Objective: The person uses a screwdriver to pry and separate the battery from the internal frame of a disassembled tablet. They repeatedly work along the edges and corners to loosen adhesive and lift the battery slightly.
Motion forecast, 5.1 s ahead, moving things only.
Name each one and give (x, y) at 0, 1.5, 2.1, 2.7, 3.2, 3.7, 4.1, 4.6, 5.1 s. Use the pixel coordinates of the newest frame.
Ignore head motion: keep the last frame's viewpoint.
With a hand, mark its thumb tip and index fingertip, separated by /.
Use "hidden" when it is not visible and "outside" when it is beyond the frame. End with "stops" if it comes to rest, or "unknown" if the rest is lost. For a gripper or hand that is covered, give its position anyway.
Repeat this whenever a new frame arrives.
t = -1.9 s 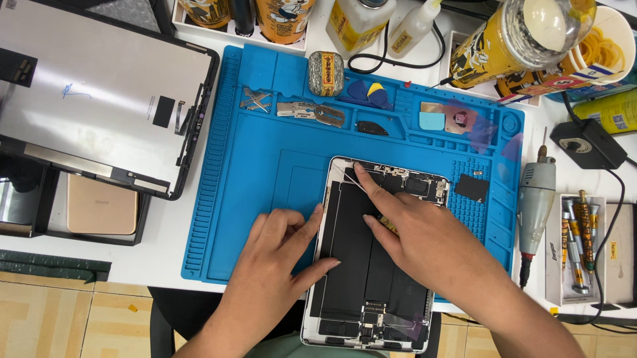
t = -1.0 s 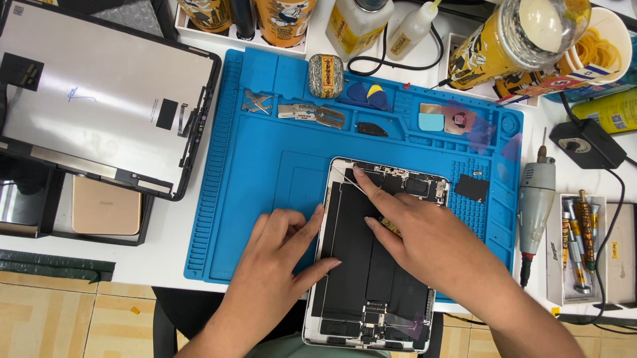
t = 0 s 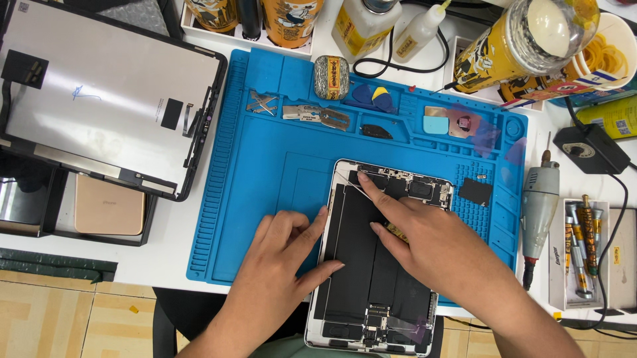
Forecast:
yellow-handled screwdriver: (390, 225) (400, 337) outside (391, 244) (389, 242) (389, 244) (390, 245) stops
left hand: (336, 265)/(327, 209) (330, 334)/(345, 322) outside outside/(212, 310) outside/(312, 260) stops
right hand: (374, 231)/(359, 173) (383, 345)/(342, 307) outside (373, 253)/(353, 194) (372, 250)/(352, 192) (374, 251)/(352, 194) (374, 253)/(352, 196) stops

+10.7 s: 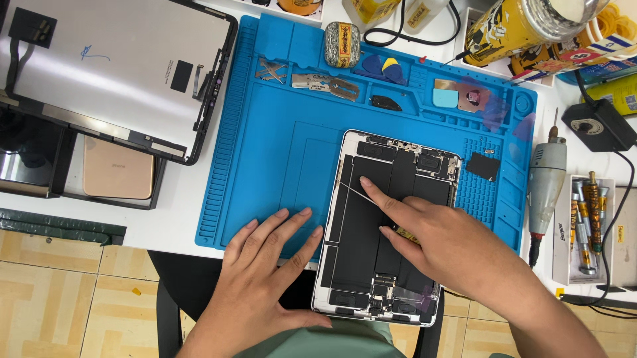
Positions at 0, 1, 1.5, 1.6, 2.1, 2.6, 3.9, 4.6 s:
yellow-handled screwdriver: (398, 228) (398, 230) (398, 232) (398, 232) (398, 234) (397, 232) outside outside
left hand: (335, 323)/(321, 231) (334, 324)/(322, 231) (336, 325)/(321, 231) (335, 325)/(321, 231) (335, 324)/(321, 231) (335, 324)/(322, 230) outside outside
right hand: (386, 235)/(363, 180) (387, 238)/(361, 185) (387, 240)/(361, 186) (387, 241)/(361, 186) (388, 242)/(360, 189) (386, 241)/(361, 187) outside/(375, 339) outside

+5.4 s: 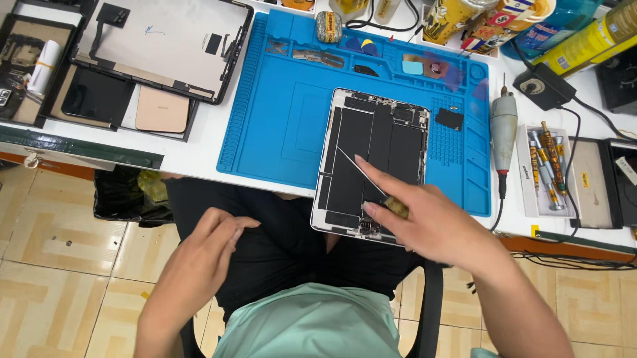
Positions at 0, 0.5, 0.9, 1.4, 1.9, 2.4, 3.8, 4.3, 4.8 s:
yellow-handled screwdriver: (388, 200) (379, 176) (373, 186) (374, 187) (374, 188) (374, 189) (376, 193) (376, 196) (375, 203)
left hand: (234, 239)/(255, 223) (274, 234)/(280, 198) (339, 252)/(313, 173) (336, 240)/(316, 173) (335, 239)/(317, 173) (335, 240)/(316, 172) (336, 240)/(316, 172) (334, 240)/(315, 175) (332, 236)/(312, 175)
right hand: (367, 211)/(353, 157) (363, 188)/(344, 144) (357, 194)/(341, 148) (358, 193)/(344, 149) (359, 195)/(345, 149) (359, 196)/(343, 150) (362, 199)/(347, 153) (362, 202)/(345, 157) (362, 210)/(341, 168)

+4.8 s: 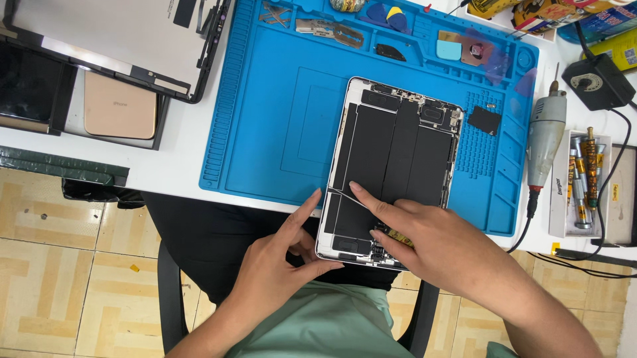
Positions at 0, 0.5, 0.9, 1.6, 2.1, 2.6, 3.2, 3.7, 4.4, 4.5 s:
yellow-handled screwdriver: (390, 232) (394, 207) (391, 197) (389, 198) (390, 201) (389, 204) (390, 201) (391, 196) (390, 192) (389, 191)
opened tablet body with exposed black battery: (389, 174) (389, 164) (389, 159) stops
left hand: (338, 266)/(315, 190) (330, 251)/(314, 191) (329, 245)/(314, 189) stops
right hand: (374, 239)/(351, 183) (377, 215)/(361, 155) (371, 204)/(358, 144) (372, 207)/(357, 147) (371, 208)/(355, 150) (372, 211)/(353, 155) (373, 208)/(355, 150) (371, 204)/(357, 144) (369, 200)/(357, 139) (370, 200)/(358, 139)

